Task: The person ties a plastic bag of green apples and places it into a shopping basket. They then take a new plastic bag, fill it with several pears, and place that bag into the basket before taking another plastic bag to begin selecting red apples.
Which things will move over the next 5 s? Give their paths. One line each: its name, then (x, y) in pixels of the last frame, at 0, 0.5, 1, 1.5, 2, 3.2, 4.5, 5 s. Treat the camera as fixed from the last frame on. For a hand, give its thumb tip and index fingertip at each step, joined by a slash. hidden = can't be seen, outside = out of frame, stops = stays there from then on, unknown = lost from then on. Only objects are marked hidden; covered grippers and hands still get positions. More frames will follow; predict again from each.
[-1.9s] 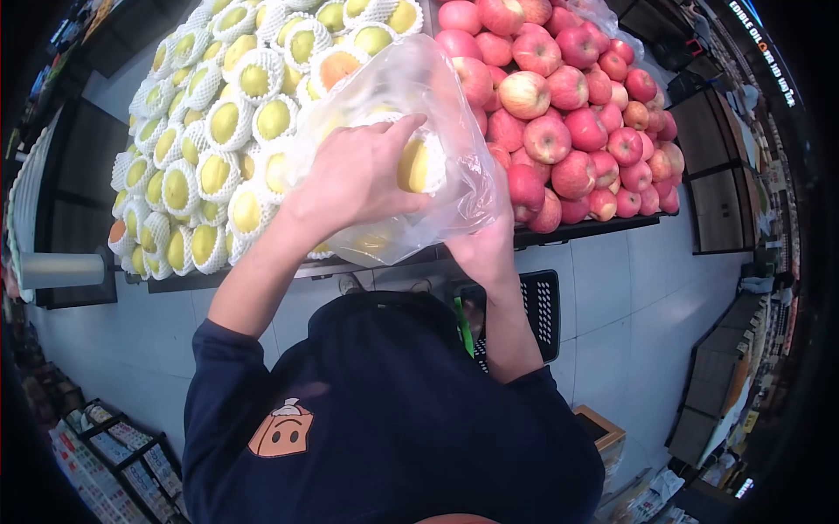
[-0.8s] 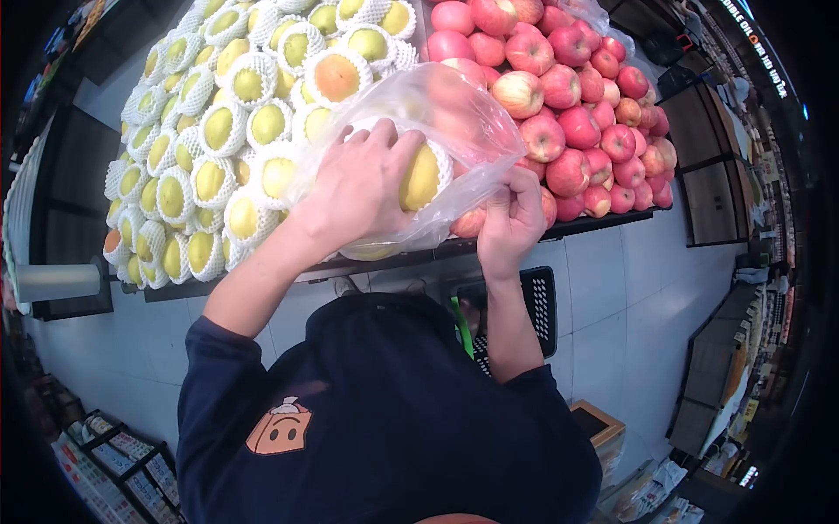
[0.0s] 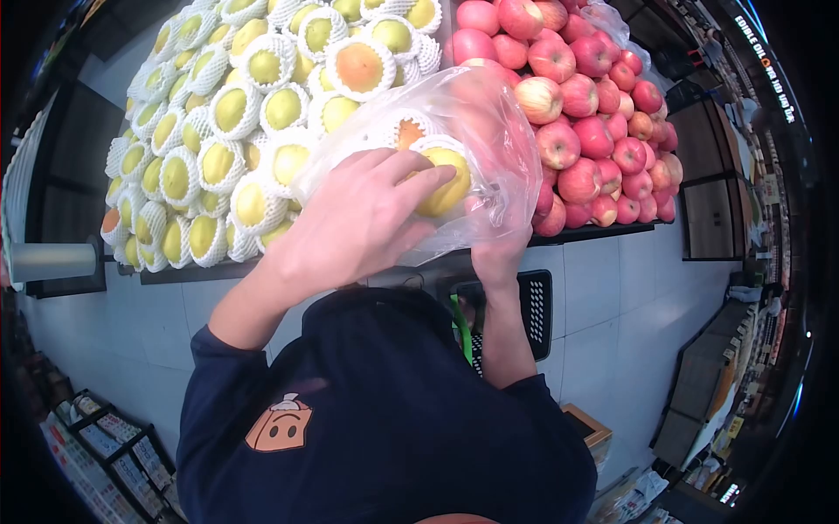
clear plastic produce bag: (439, 157) (412, 163) stops
green pear in foam net: (149, 227) (149, 227) (149, 227) (147, 225) (322, 259) (330, 249) (349, 261) (403, 252)
left hand: (418, 230)/(449, 171) (338, 247)/(355, 228) (179, 215)/(160, 203) (157, 225)/(132, 224) (298, 266)/(303, 216) (298, 270)/(313, 225) (345, 302)/(315, 236) (319, 281)/(314, 235)
right hand: (473, 205)/(486, 171) (553, 251)/(590, 212) (445, 262)/(446, 251) (360, 284)/(341, 282) (332, 300)/(347, 216) (354, 286)/(357, 204) (354, 300)/(352, 217) (397, 291)/(425, 201)

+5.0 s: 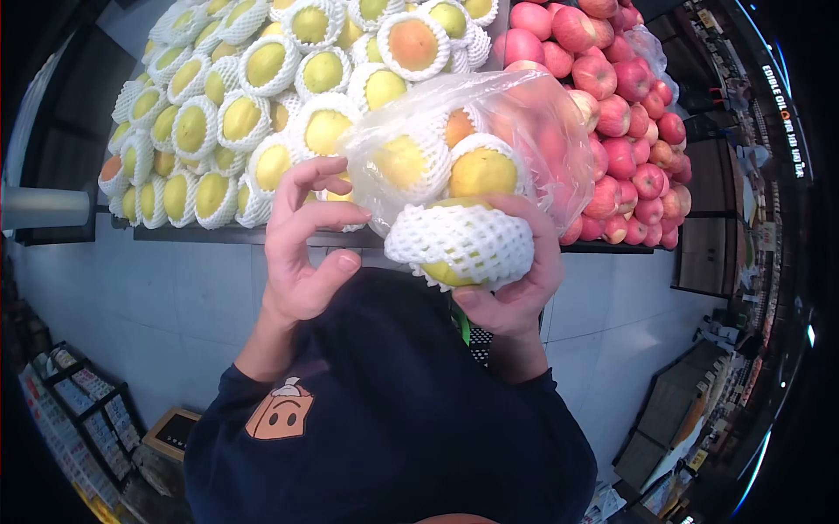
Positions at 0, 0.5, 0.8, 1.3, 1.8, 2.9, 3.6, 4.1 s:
clear plastic produce bag: (465, 144) (436, 164) (434, 157) (442, 158) (452, 159) (463, 167) (466, 171) (472, 163)
green pear in foam net: (460, 245) (478, 134) (460, 110) (456, 122) (469, 134) stops
green pear in foam net: (136, 157) (136, 157) (136, 157) (136, 157) (136, 157) (133, 158) (174, 161) (388, 236)
left hand: (364, 265)/(361, 213) (380, 215)/(377, 132) (370, 227)/(360, 119) (367, 216)/(356, 107) (351, 201)/(344, 105) (160, 166)/(136, 152) (160, 178)/(153, 146) (361, 286)/(364, 206)
right hand: (448, 284)/(494, 198) (468, 151)/(496, 102) (457, 125)/(481, 79) (472, 115)/(494, 107) (500, 206)/(503, 178) (397, 229)/(392, 218) (392, 229)/(389, 214) (372, 272)/(408, 199)

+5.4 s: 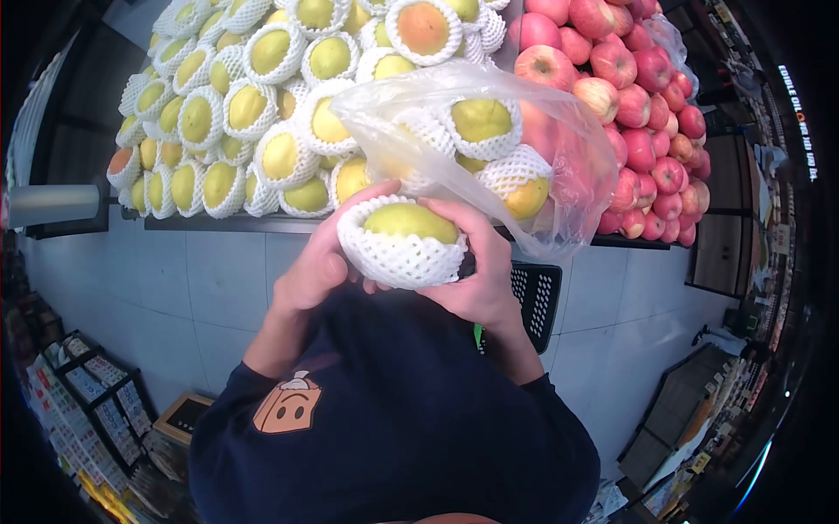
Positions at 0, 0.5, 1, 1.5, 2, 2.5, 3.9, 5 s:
clear plastic produce bag: (482, 151) (482, 151) (482, 151) (482, 151) (482, 151) (486, 153) (467, 137) (480, 173)
green pear in foam net: (402, 241) (405, 231) (399, 235) (408, 232) (424, 248) (637, 263) (466, 193) hidden
left hand: (360, 262)/(392, 192) (388, 267)/(388, 191) (361, 234)/(379, 181) (386, 256)/(392, 173) (423, 295)/(414, 194) (438, 223)/(459, 201) (391, 218)/(404, 211) (484, 191)/(503, 133)
right hand: (405, 276)/(437, 194) (427, 268)/(425, 194) (423, 274)/(427, 199) (430, 282)/(442, 193) (418, 296)/(442, 215) (646, 319)/(623, 185) (649, 243)/(685, 148) (494, 177)/(504, 156)

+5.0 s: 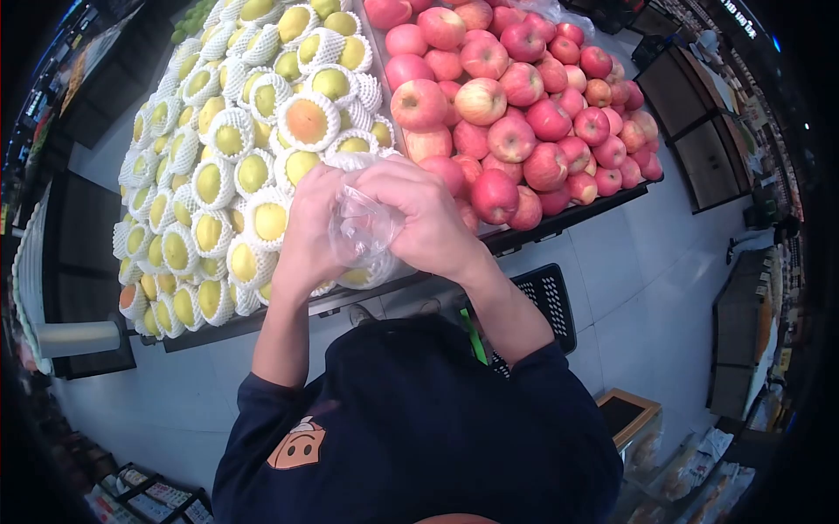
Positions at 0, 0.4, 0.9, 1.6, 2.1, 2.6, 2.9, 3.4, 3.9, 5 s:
clear plastic produce bag: (367, 220) (357, 215) (356, 222) (365, 360) (438, 404) (558, 367) (566, 343) (520, 334) (513, 301) (500, 263)
left hand: (375, 232)/(368, 182) (350, 220)/(363, 190) (331, 284)/(319, 257) (322, 300)/(360, 300) (397, 334)/(433, 342) (492, 338)/(509, 336) (510, 352)/(507, 348) (499, 347)/(498, 345) stops
right hand: (362, 220)/(355, 202) (357, 253)/(354, 148) (335, 237)/(327, 211) outside/(369, 458) (510, 472)/(516, 414) (593, 371)/(590, 362) (567, 354)/(567, 348) (526, 338)/(526, 336) (511, 308)/(512, 309) (486, 355)/(482, 360)

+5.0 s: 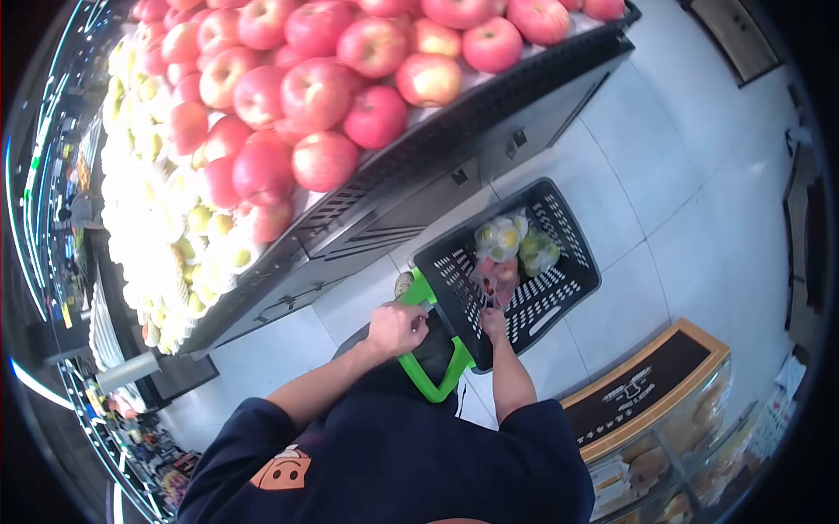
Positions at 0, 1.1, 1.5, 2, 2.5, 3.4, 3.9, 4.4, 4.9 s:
black shopping basket with green handle: (506, 275) (506, 275) (530, 268) (576, 253) (609, 230) (655, 161) (657, 114) (656, 73) (626, 27)
left hand: (420, 323)/(423, 318) (426, 334)/(432, 327) (458, 315)/(464, 311) (524, 281)/(527, 275) (577, 241)/(575, 237) (663, 193)/(656, 196) (684, 151)/(679, 156) (690, 99)/(686, 103) (667, 42)/(664, 46)
right hand: (481, 309)/(478, 315) (453, 362)/(451, 363) (477, 355)/(476, 356) (538, 327)/(535, 325) (595, 294)/(592, 290) (684, 221)/(680, 217) (710, 158)/(705, 156) (711, 94)/(708, 95) (683, 34)/(680, 36)

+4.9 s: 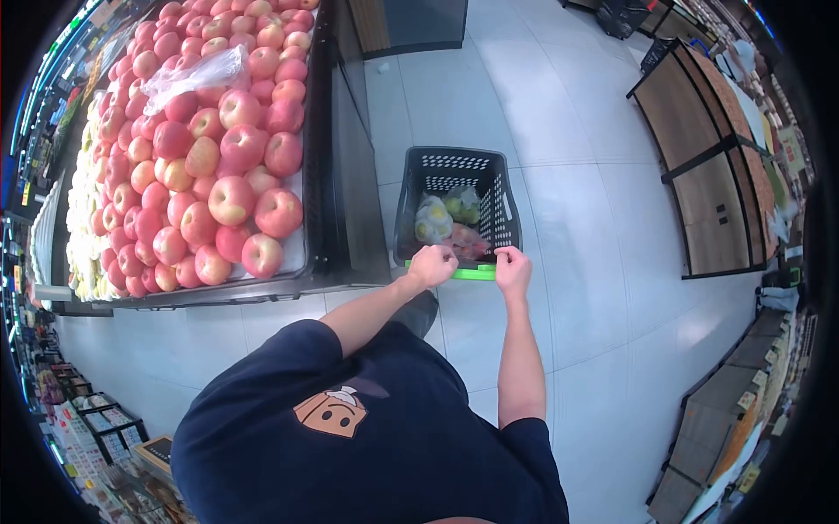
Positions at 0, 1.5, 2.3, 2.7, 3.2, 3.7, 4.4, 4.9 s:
black shopping basket with green handle: (456, 210) (424, 81) (411, 63) stops
crumpled clear plastic bag: (197, 79) (197, 79) (197, 79) (197, 79) (197, 79) (226, 1) (349, 57) (364, 92)
left hand: (451, 261)/(452, 261) (415, 69)/(417, 72) (400, 33)/(404, 37) (391, 34)/(390, 31) (237, 63)/(214, 56) outside (389, 37)/(375, 39) (383, 118)/(374, 121)
right hand: (504, 252)/(499, 251) (449, 61)/(448, 64) (434, 34)/(431, 37) (426, 36)/(426, 40) (375, 31)/(373, 35) (374, 28)/(371, 30) (398, 41)/(366, 50) (348, 49)/(336, 56)

